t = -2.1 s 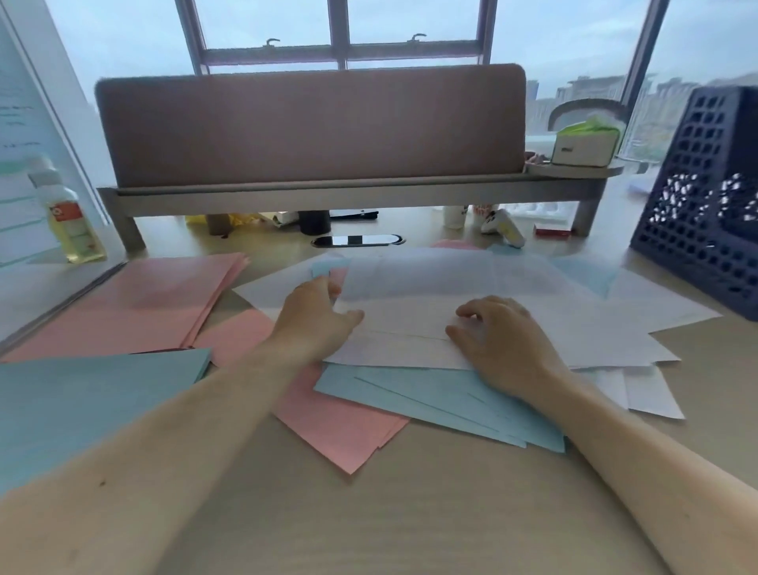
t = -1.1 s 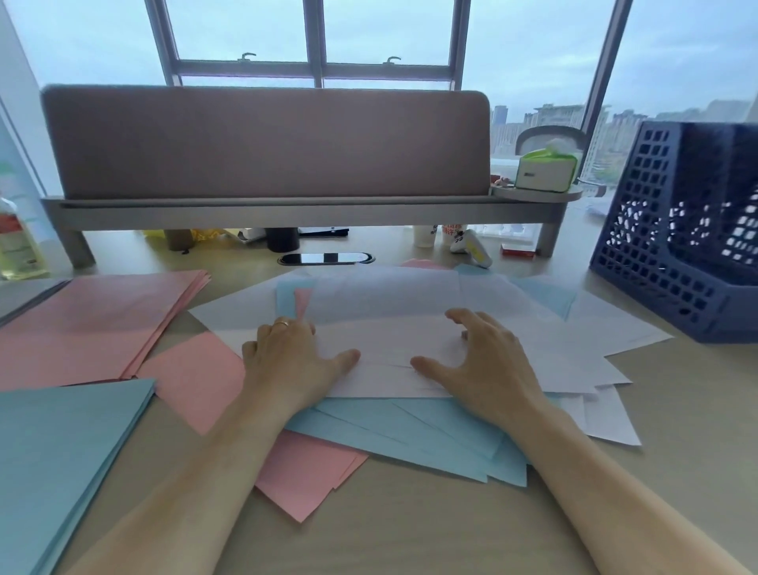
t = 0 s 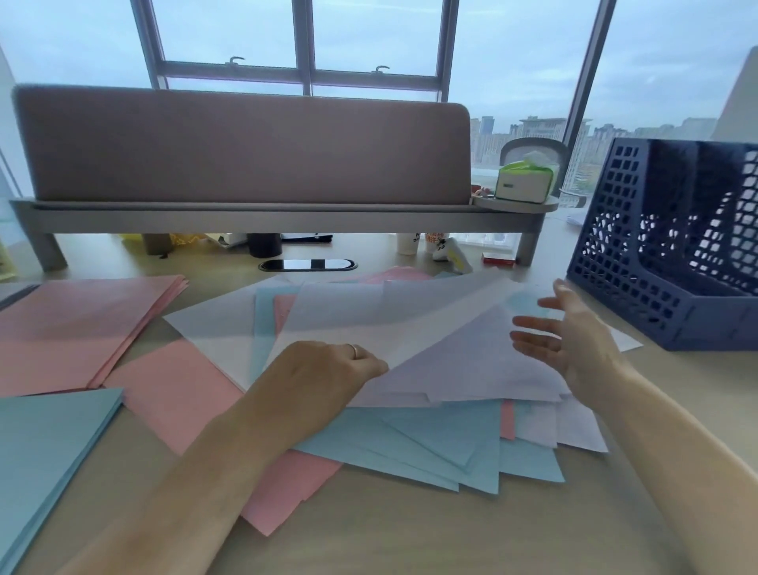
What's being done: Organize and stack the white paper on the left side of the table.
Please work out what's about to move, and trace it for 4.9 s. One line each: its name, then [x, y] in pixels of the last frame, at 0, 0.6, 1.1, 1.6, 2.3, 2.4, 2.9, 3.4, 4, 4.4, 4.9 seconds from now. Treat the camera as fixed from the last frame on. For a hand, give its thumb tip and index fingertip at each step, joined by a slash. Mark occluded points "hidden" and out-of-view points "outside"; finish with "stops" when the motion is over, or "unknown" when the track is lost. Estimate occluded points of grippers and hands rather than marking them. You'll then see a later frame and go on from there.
bunch of white paper sheets: [397, 330] [462, 342] [464, 342] [474, 317] [494, 329] [477, 333] [350, 338] [350, 344] [353, 305] [309, 210] [290, 234]
left hand: [332, 392]/[379, 371] [420, 330]/[405, 340] [430, 327]/[419, 328] [431, 309]/[428, 296] [470, 339]/[467, 328] [438, 334]/[439, 325] [283, 352]/[286, 341] [304, 339]/[285, 330] [281, 304]/[283, 316] [230, 263]/[243, 229] [220, 214]/[186, 195]
right hand: [552, 279]/[532, 303] [518, 357]/[532, 317] [524, 357]/[530, 321] [537, 320]/[555, 316] [535, 349]/[550, 319] [522, 343]/[537, 314] [444, 307]/[452, 329] [403, 317]/[411, 326] [416, 318]/[411, 306] [376, 263]/[379, 231] [361, 219]/[374, 211]

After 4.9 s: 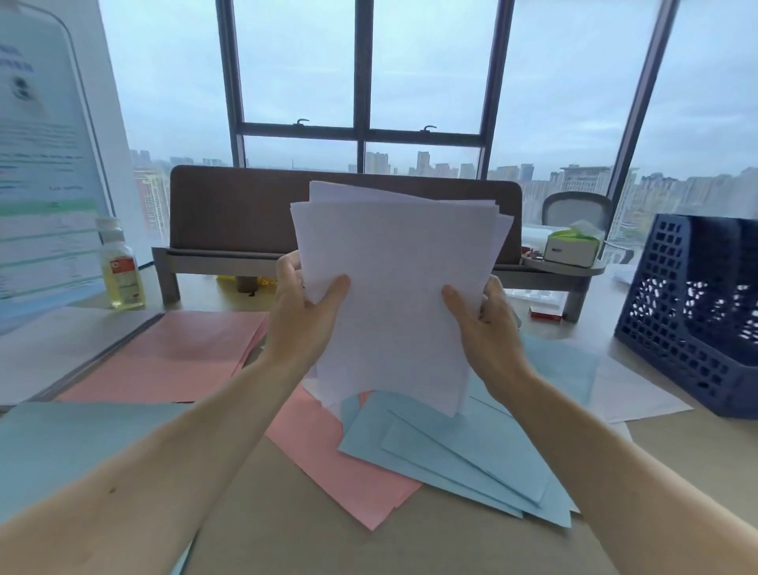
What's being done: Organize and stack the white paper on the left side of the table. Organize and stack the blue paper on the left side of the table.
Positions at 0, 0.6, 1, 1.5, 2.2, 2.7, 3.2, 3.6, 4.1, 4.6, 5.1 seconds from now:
bunch of white paper sheets: [394, 296] [389, 322] [183, 285] outside [20, 351] [20, 351] hidden hidden hidden hidden hidden
bunch of blue paper sheets: [474, 433] [474, 433] [474, 433] [474, 433] [474, 433] [474, 433] [474, 433] [483, 414] [501, 414] [512, 407] [521, 412]
left hand: [346, 280]/[319, 264] [331, 370]/[340, 353] [98, 333]/[124, 312] outside outside [291, 313]/[290, 304] [436, 388]/[428, 366] [444, 374]/[431, 372] [474, 401]/[483, 382] [491, 402]/[501, 387] [522, 426]/[529, 392]
right hand: [446, 287]/[456, 281] [430, 360]/[437, 342] [252, 319]/[253, 309] [65, 349]/[71, 341] [52, 334]/[73, 334] [342, 315]/[361, 312] [498, 403]/[507, 378] [504, 411]/[511, 382] [528, 402]/[522, 414] [557, 403]/[549, 383] [576, 400]/[562, 378]

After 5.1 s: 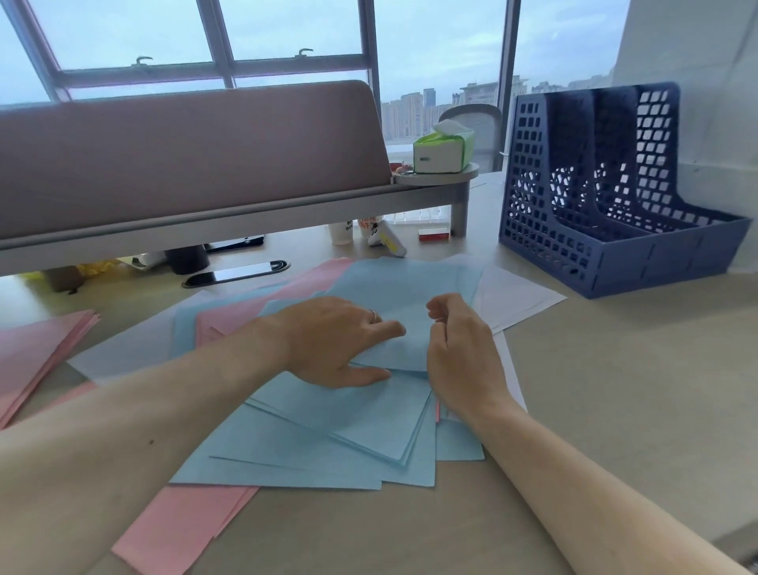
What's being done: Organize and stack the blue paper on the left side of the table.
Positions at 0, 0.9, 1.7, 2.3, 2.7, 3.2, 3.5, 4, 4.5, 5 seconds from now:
bunch of blue paper sheets: [385, 356] [392, 360] [390, 354] [384, 357] [388, 368] [394, 362] [387, 348] [373, 370] [348, 388] [337, 383]
left hand: [388, 371]/[399, 328] [415, 357]/[409, 328] [381, 322]/[389, 321] [320, 342]/[299, 324] [299, 359]/[280, 321] [288, 362]/[288, 364] [277, 376]/[305, 372] [282, 407]/[245, 395] [248, 383]/[213, 389] [279, 405]/[279, 369]
right hand: [445, 323]/[429, 303] [461, 317]/[443, 302] [454, 290]/[451, 307] [439, 363]/[431, 339] [443, 378]/[449, 348] [460, 366]/[468, 350] [450, 340]/[453, 343] [458, 390]/[455, 369] [420, 387]/[424, 356] [377, 391]/[384, 356]

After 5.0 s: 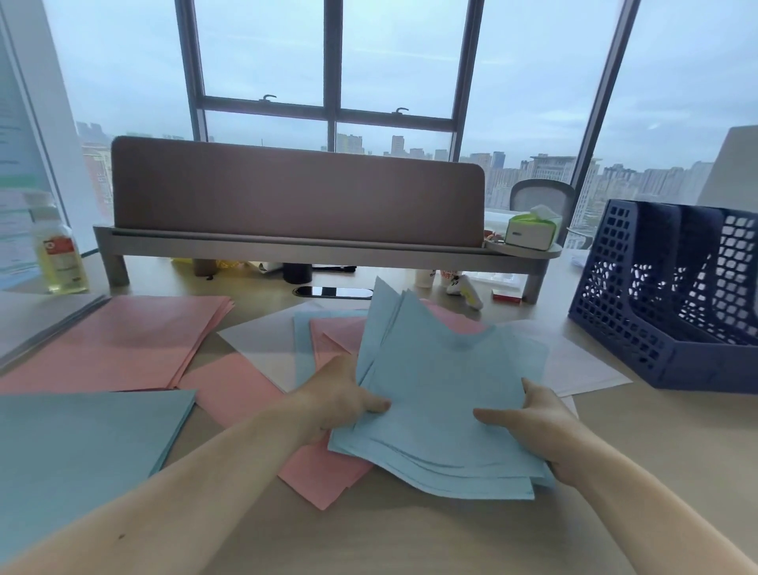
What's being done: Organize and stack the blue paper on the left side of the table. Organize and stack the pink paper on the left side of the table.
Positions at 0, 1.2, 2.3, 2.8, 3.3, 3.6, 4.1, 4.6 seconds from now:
bunch of blue paper sheets: [438, 401] [369, 314] [264, 290] outside outside outside [99, 446] [99, 446]
left hand: [397, 406]/[395, 379] [322, 270]/[316, 262] [168, 222]/[166, 226] outside outside outside outside [328, 384]/[317, 350]
right hand: [473, 414]/[481, 389] [434, 286]/[430, 295] [377, 269]/[389, 246] [186, 342]/[169, 334] [126, 454]/[116, 451] [95, 459]/[102, 461] [143, 428]/[188, 424] [375, 377]/[400, 358]

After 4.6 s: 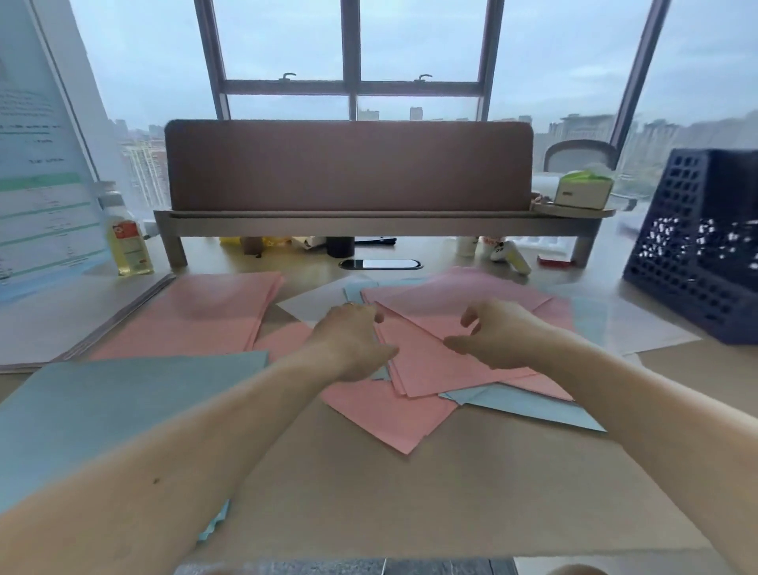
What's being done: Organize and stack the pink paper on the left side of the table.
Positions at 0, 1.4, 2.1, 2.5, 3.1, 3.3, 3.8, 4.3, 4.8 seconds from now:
bunch of pink paper sheets: [462, 326] [472, 326] [478, 323] [490, 319] [470, 333] [466, 327] [465, 331] [468, 328] [467, 339]
left hand: [397, 344]/[380, 314] [474, 341]/[464, 327] [473, 352]/[466, 326] [473, 342]/[479, 328] [488, 378]/[495, 341] [464, 391]/[445, 323] [450, 390]/[427, 334] [417, 338]/[414, 351] [430, 381]/[432, 345]
right hand: [443, 335]/[463, 319] [472, 341]/[471, 321] [519, 288]/[514, 298] [540, 279]/[518, 304] [503, 341]/[494, 326] [506, 333]/[504, 316] [514, 329]/[502, 324] [511, 314]/[506, 320] [538, 269]/[520, 290]

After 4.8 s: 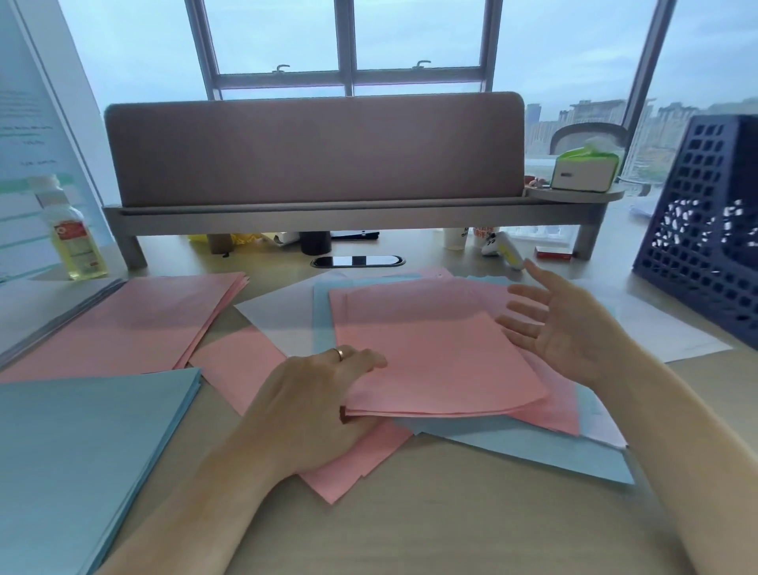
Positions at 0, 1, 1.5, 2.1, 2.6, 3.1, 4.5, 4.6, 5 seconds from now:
bunch of pink paper sheets: [432, 353] [429, 331] [427, 328] [487, 322] [479, 336] [504, 330] [557, 341] [560, 342] [559, 330]
left hand: [382, 409]/[388, 361] [364, 364]/[375, 365] [351, 387]/[379, 362] [416, 414]/[416, 365] [352, 389]/[404, 354] [391, 345]/[402, 327] [430, 313]/[431, 325] [433, 305]/[430, 319] [461, 304]/[479, 303]
right hand: [521, 265]/[503, 290] [460, 286]/[474, 310] [472, 330]/[469, 319] [549, 337]/[545, 327] [536, 359]/[539, 357] [571, 368]/[556, 341] [647, 390]/[630, 370] [645, 388]/[629, 367] [634, 372]/[620, 356]

